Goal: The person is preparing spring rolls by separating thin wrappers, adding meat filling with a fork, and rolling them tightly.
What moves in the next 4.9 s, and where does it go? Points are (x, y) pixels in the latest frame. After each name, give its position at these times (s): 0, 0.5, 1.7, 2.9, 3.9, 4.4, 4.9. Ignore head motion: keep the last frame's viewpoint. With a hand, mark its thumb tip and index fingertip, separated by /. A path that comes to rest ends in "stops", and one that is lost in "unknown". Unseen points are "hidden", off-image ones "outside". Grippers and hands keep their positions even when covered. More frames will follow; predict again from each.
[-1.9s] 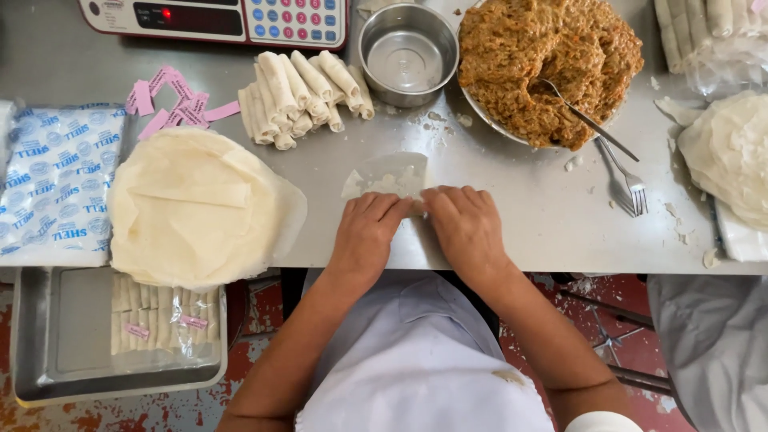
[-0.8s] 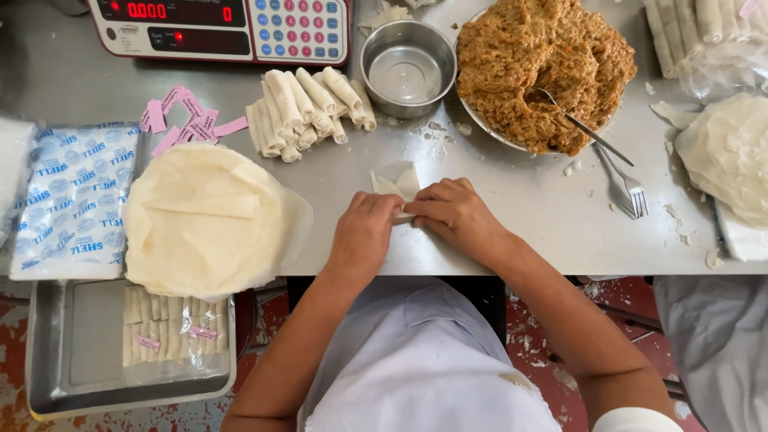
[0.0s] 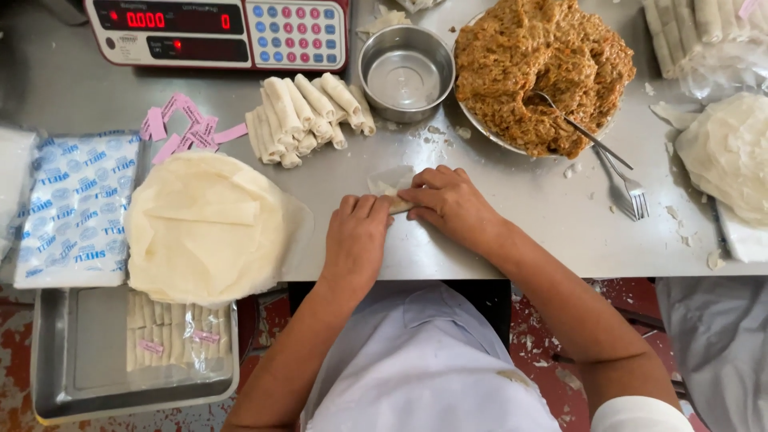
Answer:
spring roll in a thin wrapper: (397, 200) (399, 190) (399, 172) (334, 95) stops
thin spring roll wrapper: (202, 211) (202, 211) (202, 211) (272, 245) (398, 211) (401, 233) (400, 229)
left hand: (389, 215)/(388, 204) (381, 190)/(381, 191) (384, 172)/(391, 155) (246, 216)/(268, 208) (386, 246)/(400, 241) (412, 275)/(431, 268) (404, 278)/(422, 260)
right hand: (406, 212)/(405, 196) (406, 185)/(408, 178) (401, 179)/(402, 166) (323, 209)/(314, 141) (441, 254)/(437, 260) (397, 112)/(411, 92) (426, 223)/(425, 172)

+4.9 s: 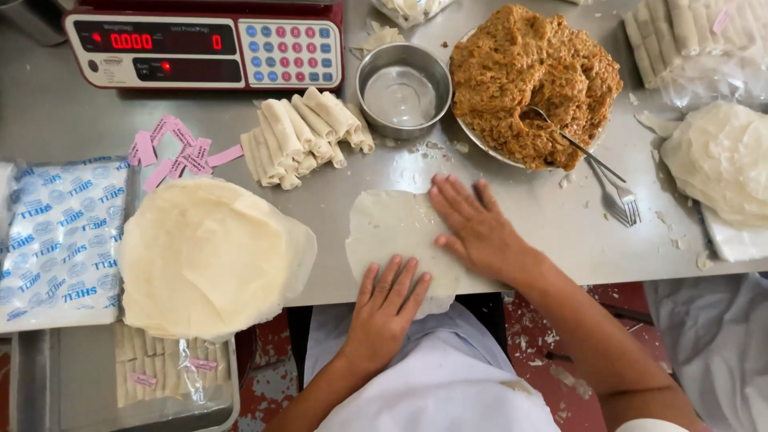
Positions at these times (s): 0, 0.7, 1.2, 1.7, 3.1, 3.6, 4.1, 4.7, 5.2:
thin spring roll wrapper: (406, 246) (403, 249) (409, 249) (409, 249) (407, 250) (407, 242) (404, 235) (405, 231) (396, 227)
metal fork: (570, 140) (570, 140) (574, 143) (604, 87) (468, 258) (570, 111) (577, 137) stops
left hand: (411, 294)/(429, 276) (409, 294)/(428, 276) (394, 289)/(421, 271) (395, 286)/(420, 271) (411, 295)/(399, 252) (407, 280)/(404, 277) (406, 265)/(409, 238) (393, 250)/(395, 243) (407, 257)/(413, 241)
right hand: (431, 239)/(427, 187) (372, 225)/(358, 183) (604, 183)/(589, 161) (644, 141)/(625, 101) (513, 251)/(490, 255) (572, 130)/(573, 126) (416, 266)/(416, 249) (434, 254)/(425, 245) (421, 246)/(420, 234)

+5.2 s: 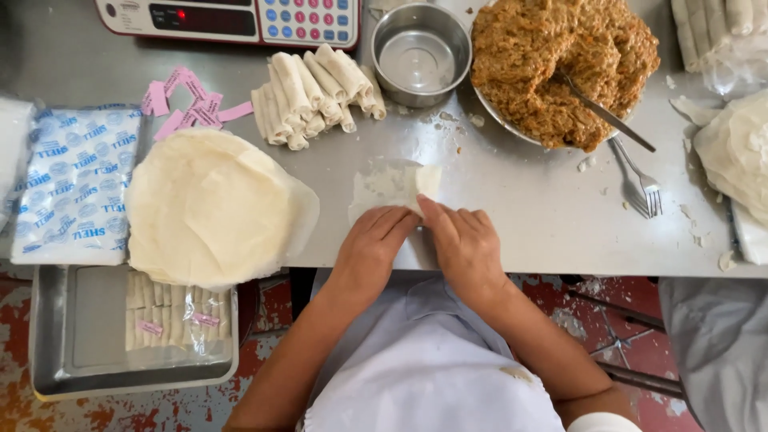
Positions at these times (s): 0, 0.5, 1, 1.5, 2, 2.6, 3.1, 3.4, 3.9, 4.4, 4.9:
thin spring roll wrapper: (401, 196) (407, 189) (409, 189) (409, 189) (410, 189) (410, 188) (409, 181) (410, 178) (408, 169) (409, 159) (420, 190)
left hand: (409, 227)/(417, 211) (401, 224)/(408, 215) (404, 194)/(403, 194) (401, 215)/(411, 207) (400, 212)/(411, 202) (396, 189)/(405, 193) (391, 186)/(399, 187) (390, 170)/(397, 171) (387, 172)/(393, 167) (398, 157)/(400, 159) (415, 203)/(411, 156)
right hand: (425, 216)/(425, 204) (414, 223)/(409, 219) (417, 204)/(420, 202) (444, 196)/(430, 179) (443, 205)/(438, 190) (421, 192)/(423, 186) (422, 187)/(420, 180) (423, 173)/(421, 174) (424, 173)/(429, 162) (417, 162)/(419, 158) (421, 191)/(417, 180)

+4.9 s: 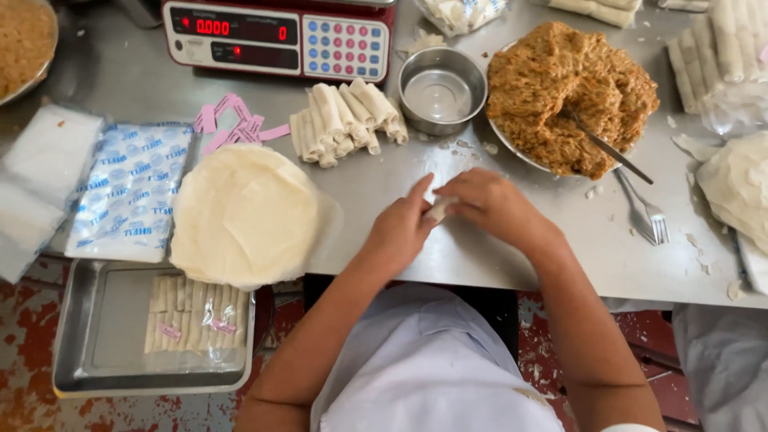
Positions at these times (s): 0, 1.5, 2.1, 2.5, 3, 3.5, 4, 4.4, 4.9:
thin spring roll wrapper: (437, 210) (350, 99) stops
thin spring roll wrapper: (288, 224) (322, 238) (431, 231) stops
metal fork: (605, 146) (605, 146) (605, 146) (605, 146) (605, 146) (597, 139) (635, 97) (620, 133) (481, 242)
left hand: (432, 223)/(429, 179) (322, 213)/(311, 198) (403, 192)/(400, 173) (430, 244)/(400, 201) (433, 251)/(415, 213) (476, 172)/(465, 175) (426, 251)/(434, 237) (427, 266)/(423, 253) (434, 243)/(461, 221)
right hand: (439, 210)/(435, 199) (336, 231)/(333, 199) (478, 202)/(472, 191) (437, 219)/(453, 180) (509, 179)/(526, 139) (603, 154)/(604, 145) (641, 134)/(632, 108) (634, 130)/(620, 122) (500, 243)/(480, 241)

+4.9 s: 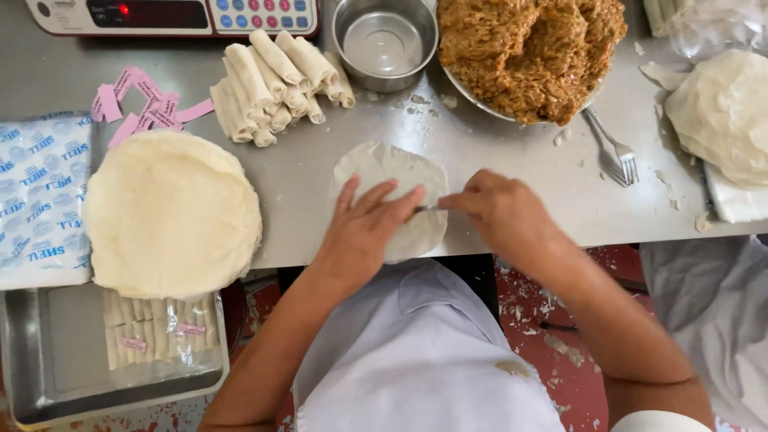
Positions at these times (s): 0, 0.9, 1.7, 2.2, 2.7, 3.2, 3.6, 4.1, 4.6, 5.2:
thin spring roll wrapper: (390, 200) (385, 197) (380, 183) (385, 180) (376, 176) (375, 173) (378, 176) (375, 172) (374, 166) (371, 156)
metal fork: (444, 206) (576, 58) (577, 84) stops
left hand: (393, 215)/(419, 187) (368, 249)/(386, 256) (385, 211)/(386, 175) (378, 202)/(383, 191) (385, 202)/(390, 188) (364, 201)/(372, 189) (376, 183)/(376, 181) (363, 177)/(365, 175) (360, 173)/(366, 169) (355, 166)/(364, 161)
right hand: (465, 203)/(444, 204) (576, 74)/(573, 54) (396, 212)/(394, 187) (421, 198)/(413, 194) (400, 191)/(400, 181) (388, 197)/(384, 192) (389, 190)/(390, 186) (387, 180)/(387, 176) (388, 172)/(385, 158) (384, 153)/(387, 157)

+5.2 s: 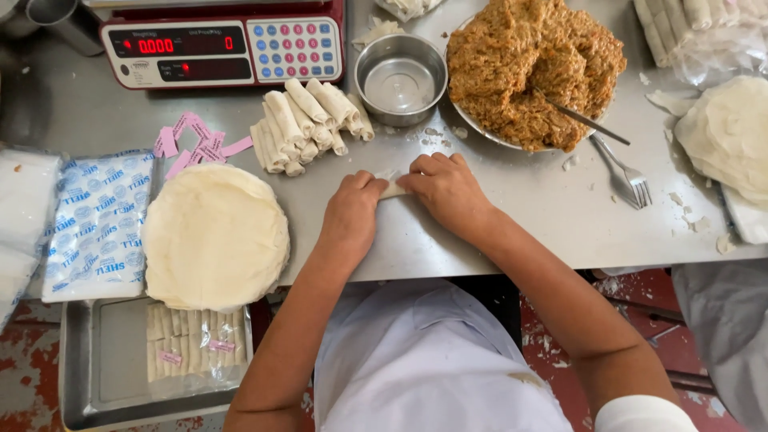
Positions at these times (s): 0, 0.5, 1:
thin spring roll wrapper: (392, 187) (393, 179) (392, 171)
left hand: (378, 196)/(386, 192) (375, 186)/(379, 175) (379, 169)/(386, 169)
right hand: (404, 185)/(407, 188) (409, 180)/(410, 169) (400, 167)/(403, 168)

